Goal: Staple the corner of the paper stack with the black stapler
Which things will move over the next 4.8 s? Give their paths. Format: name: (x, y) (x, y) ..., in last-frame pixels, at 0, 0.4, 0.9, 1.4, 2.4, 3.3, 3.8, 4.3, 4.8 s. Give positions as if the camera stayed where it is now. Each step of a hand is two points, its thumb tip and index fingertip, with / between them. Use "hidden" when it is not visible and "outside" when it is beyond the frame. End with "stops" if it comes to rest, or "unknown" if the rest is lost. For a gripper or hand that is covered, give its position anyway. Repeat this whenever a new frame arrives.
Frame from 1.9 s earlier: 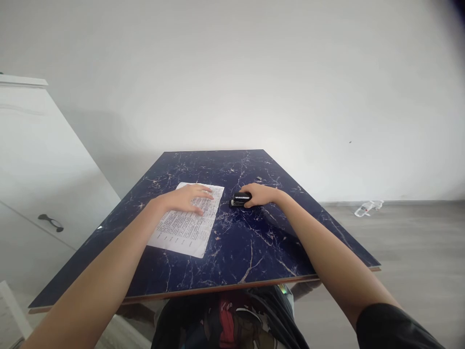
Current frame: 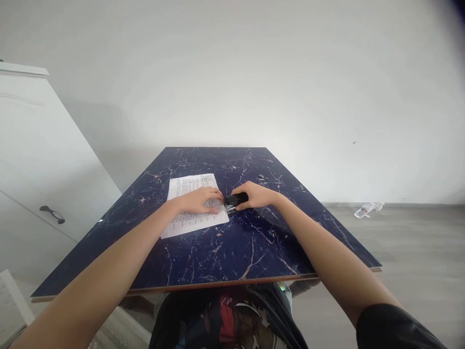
printed white paper stack: (194, 206) (198, 203) (197, 202) (197, 203) (206, 209) (262, 214) (266, 214) (248, 216) (171, 217)
black stapler with orange button: (237, 202) (239, 202) (236, 204) (238, 201) (229, 206) (280, 202) (265, 196) (250, 196) (173, 195)
left hand: (221, 211)/(226, 204) (224, 216)/(232, 196) (224, 219)/(234, 199) (223, 219)/(232, 198) (190, 181)/(190, 183) (194, 183)/(193, 185) (193, 178)/(191, 184) (175, 166)/(181, 176) (148, 158)/(157, 163)
right hand: (238, 210)/(234, 204) (231, 195)/(229, 199) (223, 194)/(222, 194) (234, 204)/(227, 200) (227, 211)/(228, 205) (277, 203)/(275, 196) unknown

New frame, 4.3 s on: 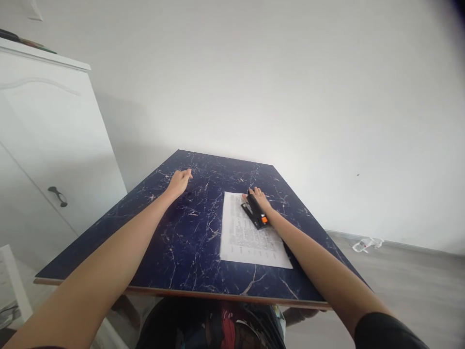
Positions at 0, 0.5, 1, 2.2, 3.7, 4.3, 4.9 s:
printed white paper stack: (251, 230) (177, 218) (184, 223) (235, 225) stops
black stapler with orange button: (255, 210) (182, 197) (192, 202) (233, 204) (238, 193) (237, 195) (236, 203)
left hand: (190, 169)/(192, 179) (168, 157)/(174, 164) (175, 158)/(181, 164) (220, 213)/(224, 196) (215, 175)/(224, 188) (220, 191)/(221, 192) (231, 193)/(231, 196)
right hand: (244, 196)/(249, 190) (181, 182)/(188, 179) (198, 196)/(190, 195) (240, 206)/(235, 198) (249, 197)/(240, 191) (247, 201)/(234, 197) (237, 205)/(240, 194)

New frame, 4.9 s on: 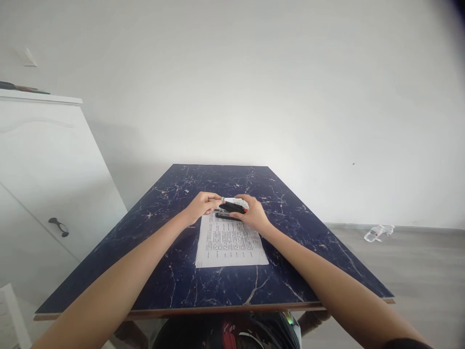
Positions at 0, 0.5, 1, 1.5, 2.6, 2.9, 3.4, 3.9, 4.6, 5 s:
small silver staple strip: (220, 201) (228, 204) (267, 198) stops
small silver staple strip: hidden hidden hidden hidden (205, 194) (207, 195) (213, 206) (213, 207) (212, 208) hidden
left hand: (223, 202)/(224, 204) (225, 204)/(230, 203) (186, 196)/(189, 188) (183, 199)/(189, 199) (204, 193)/(208, 192) (207, 193)/(209, 194) (214, 209)/(217, 207) (214, 209)/(215, 207) (214, 211)/(213, 210) (212, 211)/(212, 210)
right hand: (232, 212)/(234, 200) (235, 205)/(232, 204) (268, 197)/(270, 197) (274, 191)/(271, 192) (256, 197)/(253, 199) stops

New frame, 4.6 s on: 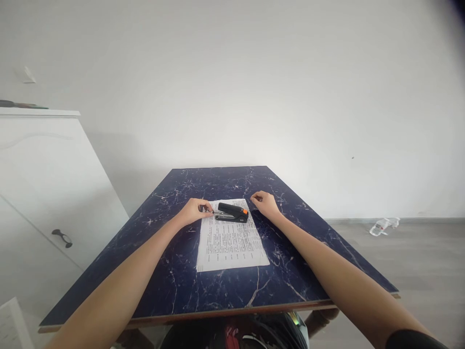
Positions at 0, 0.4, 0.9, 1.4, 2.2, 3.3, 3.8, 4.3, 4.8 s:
printed white paper stack: (230, 234) (230, 234) (230, 234) (230, 234) (230, 234) (230, 234) (234, 238) (214, 218) (211, 216)
black stapler with orange button: (232, 212) (232, 212) (232, 212) (233, 211) (232, 212) (232, 211) (236, 206) (252, 201) (244, 214)
left hand: (214, 214)/(212, 213) (212, 214)/(212, 213) (206, 214)/(208, 212) (208, 213)/(208, 209) (216, 215)/(215, 212) (221, 214)/(216, 208) (218, 210)/(215, 204) (197, 193)/(197, 193) (194, 192)/(193, 191)
right hand: (254, 199)/(251, 201) (254, 199)/(251, 201) (241, 208)/(237, 206) (239, 217)/(235, 209) (239, 218)/(233, 208) (238, 218)/(233, 208) (236, 209)/(233, 202) (252, 205)/(250, 198) (244, 219)/(238, 213)

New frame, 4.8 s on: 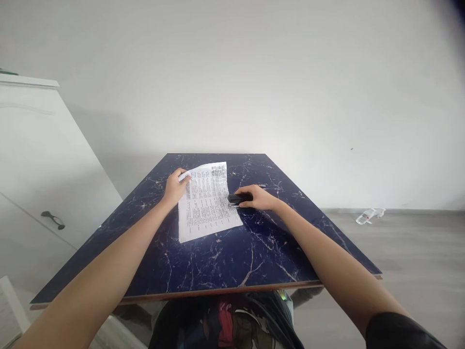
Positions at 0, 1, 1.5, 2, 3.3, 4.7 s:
printed white paper stack: (206, 202) (200, 199) (200, 200) (207, 208) (271, 220) (178, 222)
black stapler with orange button: (240, 200) (235, 203) (236, 203) (243, 193) (284, 217) (188, 214)
left hand: (189, 176)/(189, 176) (183, 175)/(183, 174) (184, 176)/(183, 175) (193, 192)/(188, 182) (191, 182)/(191, 186) (168, 169)/(173, 172)
right hand: (240, 205)/(234, 199) (229, 197)/(223, 197) (227, 199)/(229, 203) (237, 192)/(241, 191) (277, 187)/(274, 183) (171, 201)/(166, 200)

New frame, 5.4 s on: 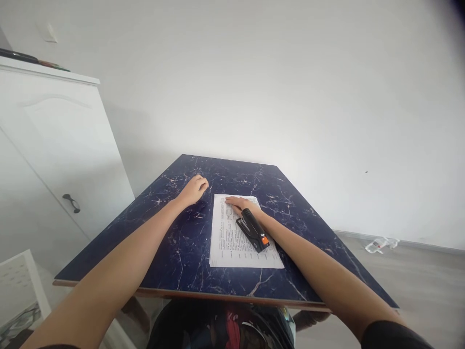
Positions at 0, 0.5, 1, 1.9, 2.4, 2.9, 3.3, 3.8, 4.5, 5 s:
printed white paper stack: (241, 232) (251, 226) stops
black stapler with orange button: (253, 230) (254, 230) (242, 206) (241, 207) (238, 206) (239, 196) (239, 198) (240, 196) (239, 204) (241, 206)
left hand: (208, 184)/(209, 189) (222, 213)/(226, 208) (218, 209)/(224, 202) (220, 213)/(226, 206) (221, 212)/(226, 204) (224, 190)/(223, 188) (222, 190)/(223, 193) (217, 191)/(221, 191) (231, 198)/(230, 191) (233, 203)/(232, 196)
right hand: (232, 206)/(224, 203) (250, 229)/(253, 223) (240, 206)/(232, 196) (255, 208)/(240, 201) (240, 210)/(238, 208) (245, 202)/(235, 195) (241, 205)/(229, 200) (246, 201)/(236, 194) (237, 209)/(238, 204) (232, 212)/(231, 198)

